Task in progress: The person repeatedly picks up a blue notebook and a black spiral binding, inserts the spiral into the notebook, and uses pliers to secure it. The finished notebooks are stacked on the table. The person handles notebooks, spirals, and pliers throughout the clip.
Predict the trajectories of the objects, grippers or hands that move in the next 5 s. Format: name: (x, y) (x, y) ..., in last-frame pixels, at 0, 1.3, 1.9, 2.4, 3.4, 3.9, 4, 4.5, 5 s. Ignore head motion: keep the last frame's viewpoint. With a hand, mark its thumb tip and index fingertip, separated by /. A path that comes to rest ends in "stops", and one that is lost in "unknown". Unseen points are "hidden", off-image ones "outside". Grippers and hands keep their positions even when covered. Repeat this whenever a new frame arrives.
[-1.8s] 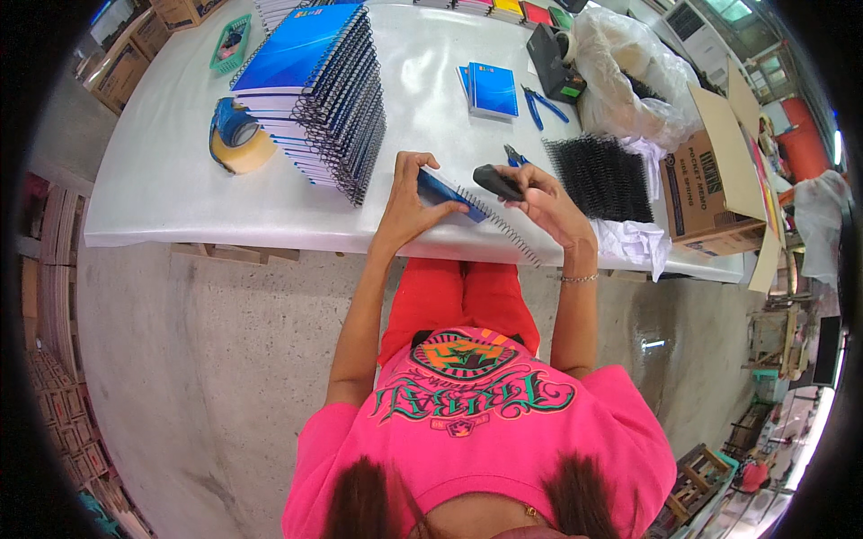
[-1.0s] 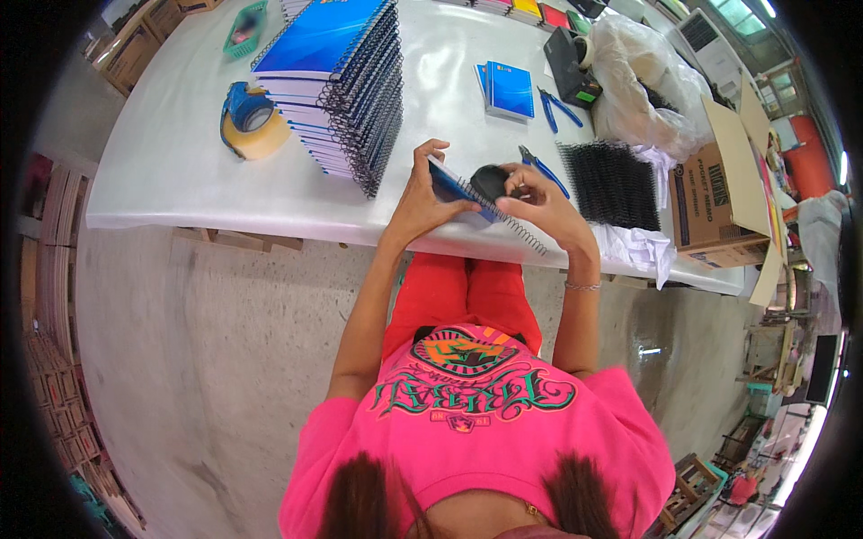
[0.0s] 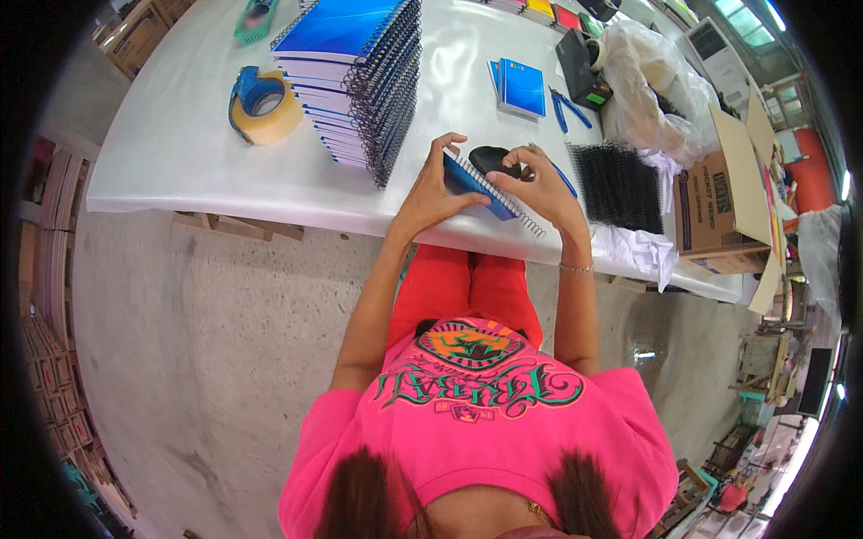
blue notebook: (475, 187) (485, 176) (481, 179) (483, 176) (466, 175) (371, 46) (327, 6) (320, 23) (320, 22)
blue-handled pliers: (560, 175) (560, 175) (579, 185) (477, 200) (523, 220) (555, 169) (556, 168) (557, 170) (566, 174)
black spiral binding: (499, 197) (486, 160) (493, 170) (493, 167) (465, 158) (332, 4) outside (305, 2) outside
left hand: (489, 205)/(458, 138) (472, 171)/(451, 145) (463, 170)/(453, 157) (444, 178)/(455, 160) (443, 179)/(440, 167) (320, 60)/(291, 43) (279, 2)/(259, 4) (267, 27)/(264, 41) (256, 20)/(272, 13)
right hand: (492, 177)/(502, 170) (528, 163)/(545, 140) (545, 190)/(577, 164) (455, 229)/(475, 187) (507, 211)/(494, 196) (537, 171)/(549, 152) (536, 171)/(546, 152) (532, 172)/(542, 153) (536, 112)/(547, 101)

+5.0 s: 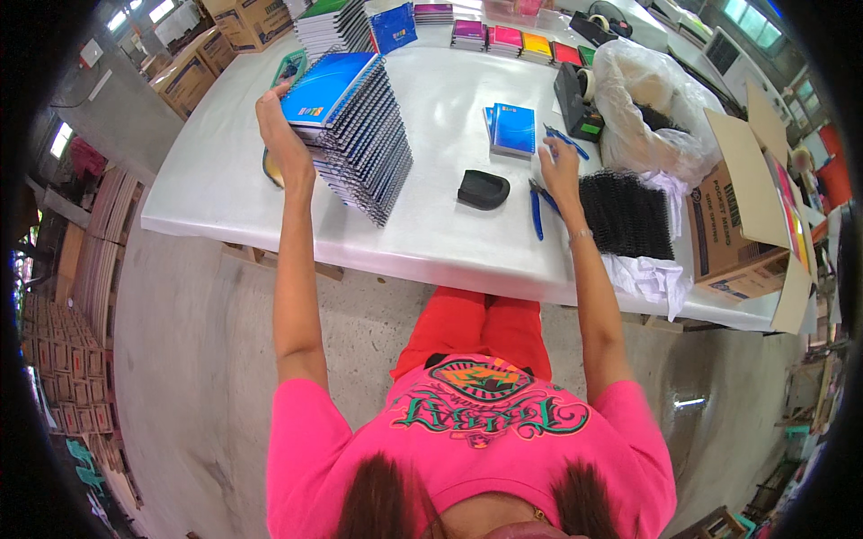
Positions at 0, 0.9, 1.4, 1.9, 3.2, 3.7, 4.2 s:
blue notebook: (328, 89) (299, 92) stops
blue notebook: (514, 128) (513, 211) (462, 235) (465, 236) stops
left hand: (266, 96)/(282, 87) (496, 200)/(508, 186) (447, 230)/(454, 217) (496, 250)/(474, 221) (504, 246)/(482, 228) (502, 240)/(481, 223) (480, 228)/(479, 208)
right hand: (533, 152)/(544, 140) (544, 209)/(551, 150) (615, 233)/(629, 226) (634, 229)/(636, 227) (510, 244)/(514, 232) (513, 238)/(513, 230) (508, 231)/(509, 223)

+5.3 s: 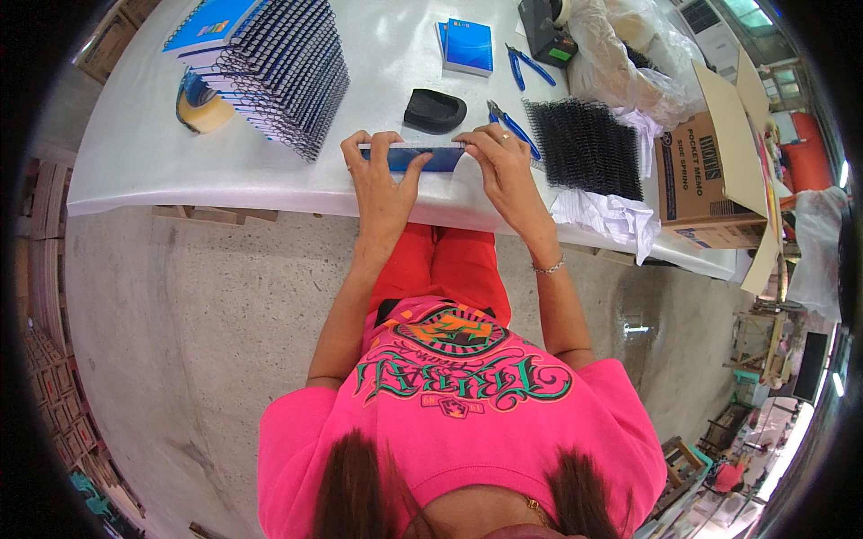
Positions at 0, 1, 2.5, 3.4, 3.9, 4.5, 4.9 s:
blue notebook: (413, 159) (380, 159) (419, 165) (425, 165) (427, 175) (431, 148) (427, 148)
black curved rubber tool: (436, 110) (424, 114) (462, 144) (442, 135) (419, 142) (417, 116) (417, 116)
blue-handled pliers: (506, 123) (506, 123) (506, 123) (506, 123) (506, 123) (498, 128) (480, 163)
black spiral binding: (499, 154) (468, 173) (476, 181) (454, 167) (451, 177) (431, 133) (433, 131)
left hand: (427, 158)/(396, 138) (397, 165)/(364, 137) (432, 175)/(385, 108) (431, 177)/(395, 113) (430, 180)/(398, 115) (403, 147)/(393, 135) (399, 150)/(399, 136)
right hand: (470, 152)/(465, 145) (429, 144)/(436, 121) (472, 167)/(473, 146) (453, 152)/(461, 147) (434, 155)/(443, 144) (492, 142)/(519, 111) (463, 167)/(486, 131)

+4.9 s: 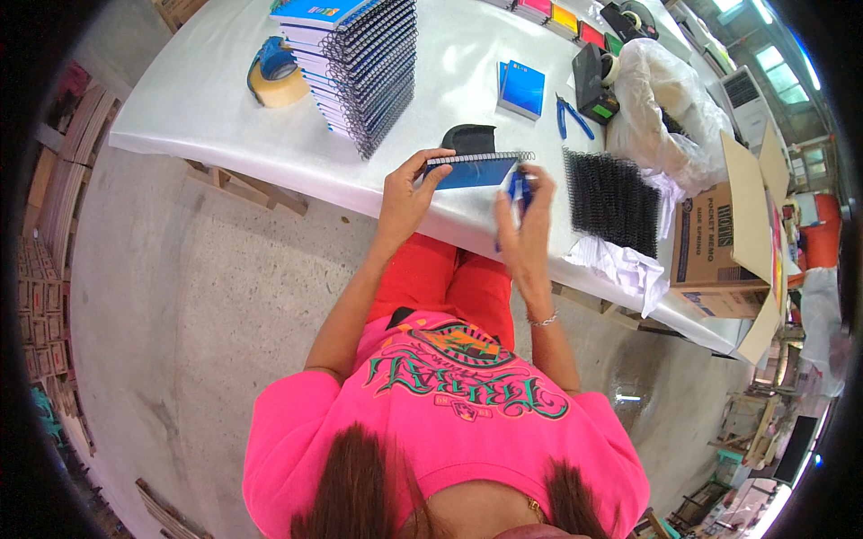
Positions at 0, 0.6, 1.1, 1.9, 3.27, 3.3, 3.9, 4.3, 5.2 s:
blue notebook: (472, 172) (478, 169) (455, 171) outside outside outside outside outside outside
blue notebook: (523, 88) (523, 88) (523, 88) (523, 88) (523, 88) (523, 88) (523, 88) (523, 88) (542, 86)
blue-handled pliers: (518, 193) (445, 198) (493, 216) (538, 178) (543, 179) (542, 179) (543, 180) (557, 182) (552, 186)
black spiral binding: (480, 158) (482, 156) (457, 149) outside outside stops
left hand: (447, 168)/(449, 156) (435, 172)/(444, 158) (425, 172)/(425, 159) outside outside outside outside outside (476, 152)/(477, 139)
right hand: (501, 195)/(527, 167) (439, 217)/(453, 182) (489, 198)/(481, 191) (529, 182)/(542, 166) (527, 183)/(541, 167) (527, 183)/(541, 167) (529, 184)/(541, 167) (535, 160)/(545, 148) (538, 103)/(557, 100)

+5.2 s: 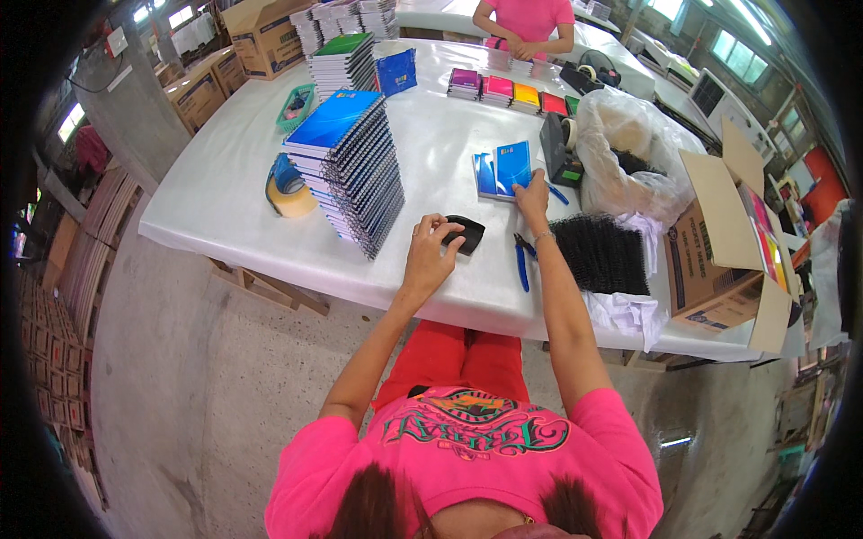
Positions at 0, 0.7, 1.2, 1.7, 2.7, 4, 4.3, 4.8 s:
blue notebook: (514, 167) (499, 276) (494, 282) (499, 282) (459, 263) (463, 262) stops
black curved rubber tool: (462, 234) (464, 232) (464, 232) (464, 232) (501, 222) stops
left hand: (462, 240)/(462, 229) (483, 273)/(492, 268) (478, 275)/(485, 270) (478, 278)/(487, 272) (440, 259)/(447, 246) (493, 270)/(471, 252) stops
right hand: (516, 182)/(531, 175) (516, 279)/(519, 261) outside outside (515, 240)/(525, 221) (519, 260)/(522, 249) (503, 265)/(507, 257) (509, 263)/(506, 257)

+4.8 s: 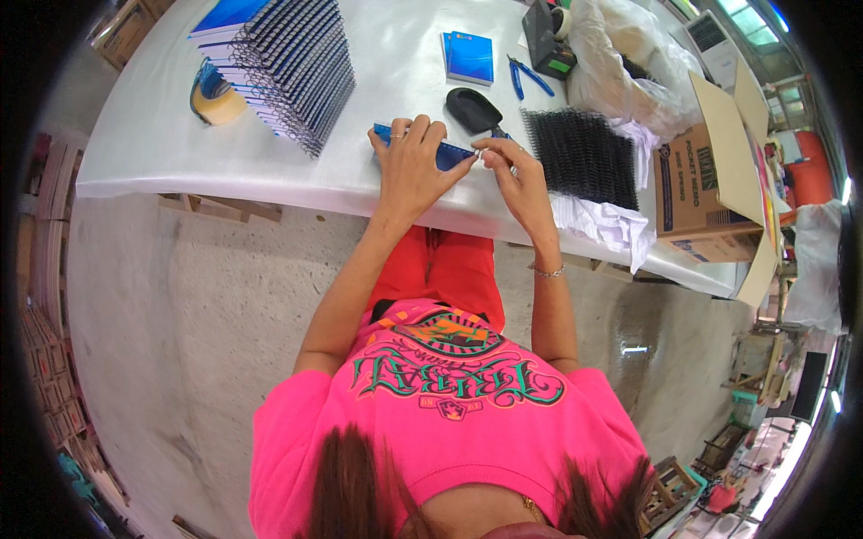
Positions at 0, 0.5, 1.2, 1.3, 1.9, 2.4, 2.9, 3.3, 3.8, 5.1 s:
blue notebook: (431, 150) (430, 147) (427, 149) (432, 148) (401, 148) (402, 151) (403, 152) (401, 150) (405, 152) (414, 157)
black curved rubber tool: (473, 109) (473, 109) (473, 109) (473, 108) (448, 113) (455, 143) (451, 142) (466, 133) (441, 139) (429, 119)
black spiral binding: (496, 160) (495, 155) (503, 161) (521, 169) (477, 178) (472, 181) (471, 179) (465, 179) (453, 170) (438, 159)
left hand: (468, 161)/(440, 139) (464, 153)/(441, 134) (448, 146)/(411, 117) (445, 150)/(409, 123) (418, 160)/(384, 124) (420, 162)/(385, 124) (418, 162)/(386, 120) (419, 167)/(374, 99) (421, 167)/(376, 97) (425, 167)/(392, 102)
right hand: (486, 156)/(481, 150) (481, 151)/(487, 143) (487, 141)/(479, 132) (503, 129)/(490, 111) (447, 136)/(457, 119) (467, 156)/(468, 149) (464, 160)/(464, 156) (456, 155)/(468, 137) (447, 157)/(453, 150) (441, 121)/(444, 126)

